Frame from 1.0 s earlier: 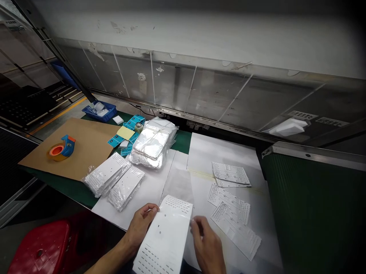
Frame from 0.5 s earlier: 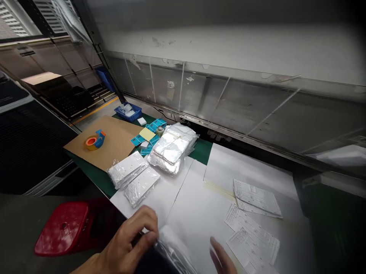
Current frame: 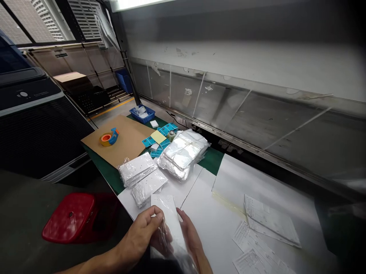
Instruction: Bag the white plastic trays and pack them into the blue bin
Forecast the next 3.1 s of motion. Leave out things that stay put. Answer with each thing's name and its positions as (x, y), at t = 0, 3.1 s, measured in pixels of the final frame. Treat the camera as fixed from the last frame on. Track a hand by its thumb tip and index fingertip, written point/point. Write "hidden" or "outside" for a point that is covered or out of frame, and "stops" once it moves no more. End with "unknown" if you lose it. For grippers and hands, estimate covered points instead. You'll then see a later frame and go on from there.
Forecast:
white plastic tray in clear bag: (169, 228) (148, 187)
left hand: (165, 212)/(166, 225) (219, 202)/(224, 205)

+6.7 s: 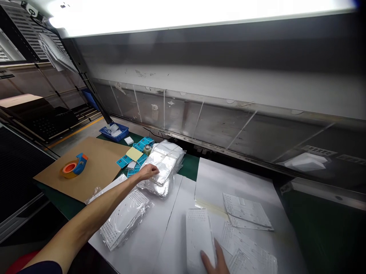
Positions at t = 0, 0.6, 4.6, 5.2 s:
white slotted plastic tray: (200, 239) (166, 186) (145, 246) (121, 222)
clear plastic bag: (162, 161) (162, 156) (145, 241) (121, 222)
left hand: (160, 172)/(158, 173) (156, 158)/(156, 162) outside/(142, 233) (104, 227)/(107, 225)
right hand: (206, 241)/(212, 232) (170, 184)/(173, 180) (147, 246)/(148, 254) (139, 218)/(145, 210)

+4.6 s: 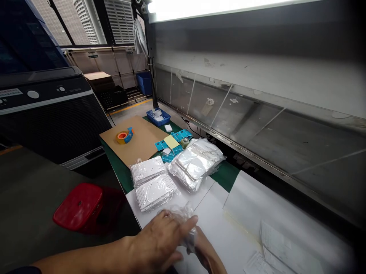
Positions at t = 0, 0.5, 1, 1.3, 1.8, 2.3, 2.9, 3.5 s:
white slotted plastic tray: (184, 227) (157, 195) (151, 189) (150, 190) (151, 193) (144, 175) (143, 170) (144, 169)
clear plastic bag: (184, 222) (157, 195) (151, 189) (150, 190) (151, 193) (144, 175) (143, 170) (144, 169)
stack of bagged white trays: (156, 193) (156, 193) (151, 192) (150, 193) (152, 195) (144, 177) (144, 172) (145, 171)
stack of bagged white trays: (148, 170) (148, 170) (148, 170) (148, 170) (148, 170) (148, 170) (148, 170) (144, 179)
left hand: (181, 262)/(196, 216) (145, 192)/(145, 192) (140, 189)/(139, 189) (138, 192)/(138, 192) (142, 187)/(143, 188) (135, 172)/(134, 172) (134, 165)/(136, 169) (136, 166)/(138, 170)
right hand: (180, 226)/(179, 233) (174, 200)/(177, 196) (161, 185)/(167, 186) (157, 184)/(164, 179) (160, 189)/(167, 184) unknown

